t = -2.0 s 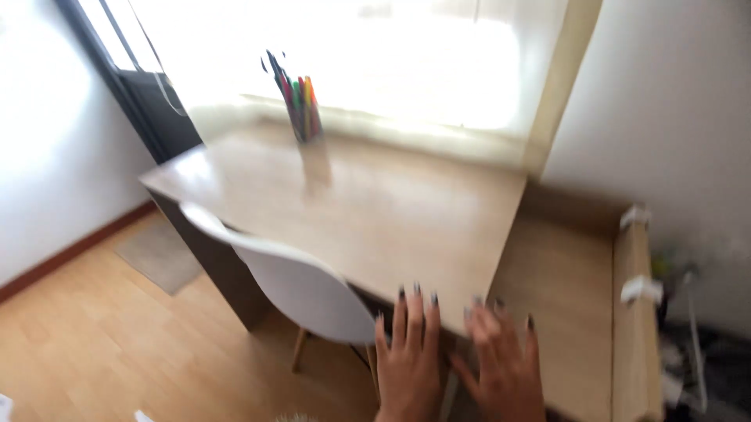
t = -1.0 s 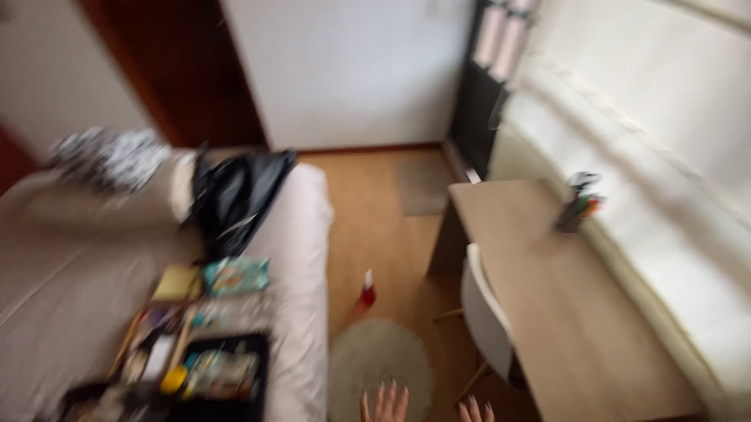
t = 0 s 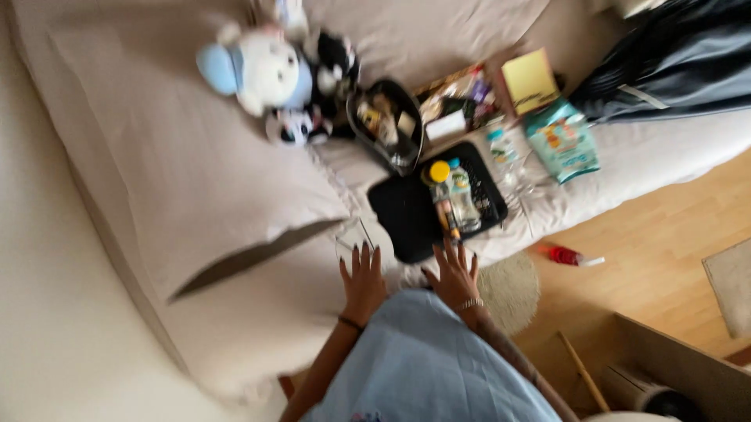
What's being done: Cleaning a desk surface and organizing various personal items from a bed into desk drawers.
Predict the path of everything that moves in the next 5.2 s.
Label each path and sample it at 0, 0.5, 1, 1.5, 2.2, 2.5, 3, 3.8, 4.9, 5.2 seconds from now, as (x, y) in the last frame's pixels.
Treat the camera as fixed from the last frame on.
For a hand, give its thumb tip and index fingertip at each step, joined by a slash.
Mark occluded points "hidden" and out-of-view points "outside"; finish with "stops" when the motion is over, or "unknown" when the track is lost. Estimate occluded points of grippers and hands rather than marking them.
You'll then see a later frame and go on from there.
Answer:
dark jar with yellow lid: (438, 175) (438, 175) (435, 169) (551, 313) outside outside outside outside stops
left hand: (381, 276)/(375, 245) (389, 255)/(378, 234) (393, 248)/(379, 223) (538, 338)/(578, 289) outside outside outside outside (423, 240)/(416, 213) (428, 231)/(417, 210)
right hand: (425, 270)/(437, 242) (438, 198)/(442, 168) (437, 179)/(441, 157) (557, 331)/(587, 304) outside outside outside outside (509, 227)/(533, 201) (469, 215)/(483, 198)

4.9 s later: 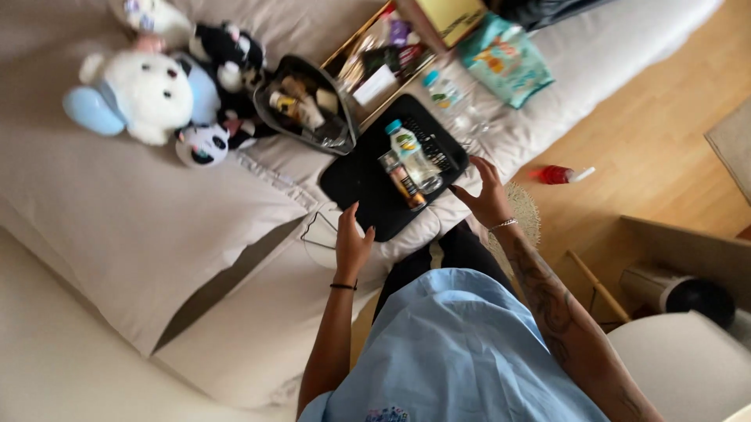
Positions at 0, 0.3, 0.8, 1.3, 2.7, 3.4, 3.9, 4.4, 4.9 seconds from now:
clear bottle with teal cap: (413, 156) (413, 156) (407, 150) (543, 84) outside outside outside outside outside
clear bottle with teal cap: (452, 103) (452, 103) (452, 103) (444, 93) outside outside outside outside outside
left hand: (373, 227)/(357, 202) (382, 211)/(366, 193) (381, 170)/(365, 160) (460, 100)/(422, 94) outside outside outside outside outside
right hand: (453, 190)/(471, 155) (425, 179)/(435, 156) (413, 172)/(422, 153) (511, 109)/(529, 87) outside outside outside outside outside

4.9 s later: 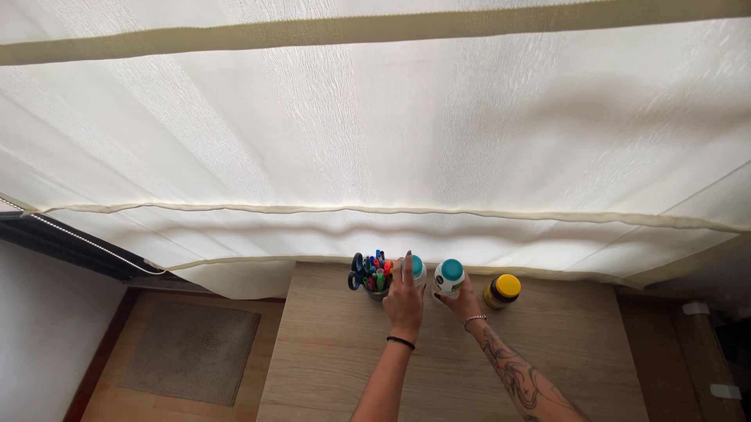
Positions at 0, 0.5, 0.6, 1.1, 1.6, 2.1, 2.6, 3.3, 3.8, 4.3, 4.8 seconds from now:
clear bottle with teal cap: (448, 279) (401, 324) stops
clear bottle with teal cap: (414, 273) (371, 328) stops
left hand: (425, 283)/(407, 254) (417, 333)/(382, 306) (407, 368)/(362, 348) outside unknown
right hand: (437, 295)/(452, 270) (444, 338)/(474, 304) (439, 357)/(467, 322) outside outside outside outside outside outside outside outside

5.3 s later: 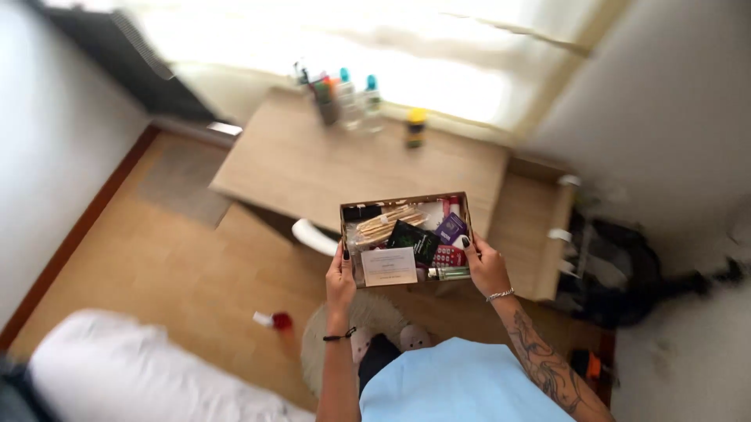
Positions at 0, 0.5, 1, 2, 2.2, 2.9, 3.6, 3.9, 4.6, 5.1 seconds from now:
shallow cardboard box of small items: (407, 239) (495, 254) (515, 268) (501, 284) (502, 286) (497, 267) (496, 246) (499, 234) (498, 231) (508, 206)
left hand: (347, 254)/(345, 240) (439, 215)/(445, 205) (512, 202)/(524, 202) (490, 226)/(503, 219) (485, 232)/(497, 220) (474, 245)/(489, 228) (473, 283)/(488, 265) (476, 301)/(486, 281) (485, 292)/(493, 270) (494, 273)/(499, 246)
right hand: (467, 247)/(471, 235) (531, 296)/(529, 297) (495, 318)/(511, 320) (466, 323)/(478, 324) (467, 323)/(481, 323) (468, 300)/(481, 303) (474, 283)/(473, 282) (500, 302)/(503, 277) (504, 292)/(499, 269) (514, 271)/(507, 244)

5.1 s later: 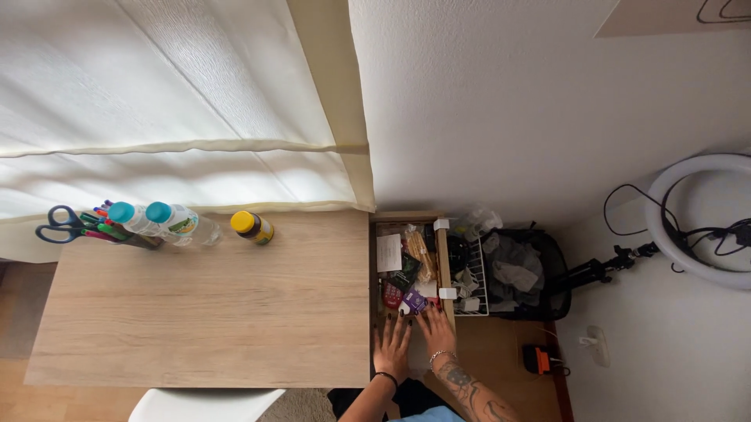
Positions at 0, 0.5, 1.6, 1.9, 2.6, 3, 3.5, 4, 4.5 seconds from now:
left hand: (409, 360)/(407, 324) (407, 354)/(407, 316) outside outside outside outside outside outside outside
right hand: (433, 340)/(418, 311) (427, 334)/(418, 311) outside outside outside outside outside outside outside

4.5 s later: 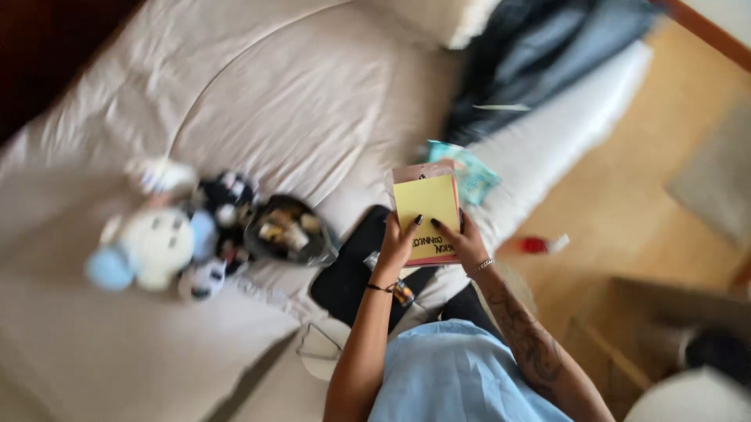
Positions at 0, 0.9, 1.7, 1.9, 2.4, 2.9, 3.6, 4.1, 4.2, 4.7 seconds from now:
stack of yellow and pink note cards and packets: (426, 217) outside outside outside outside outside stops
left hand: (419, 217)/(410, 211) outside outside outside outside outside outside outside outside outside
right hand: (440, 221)/(444, 211) outside outside outside outside outside outside outside outside outside

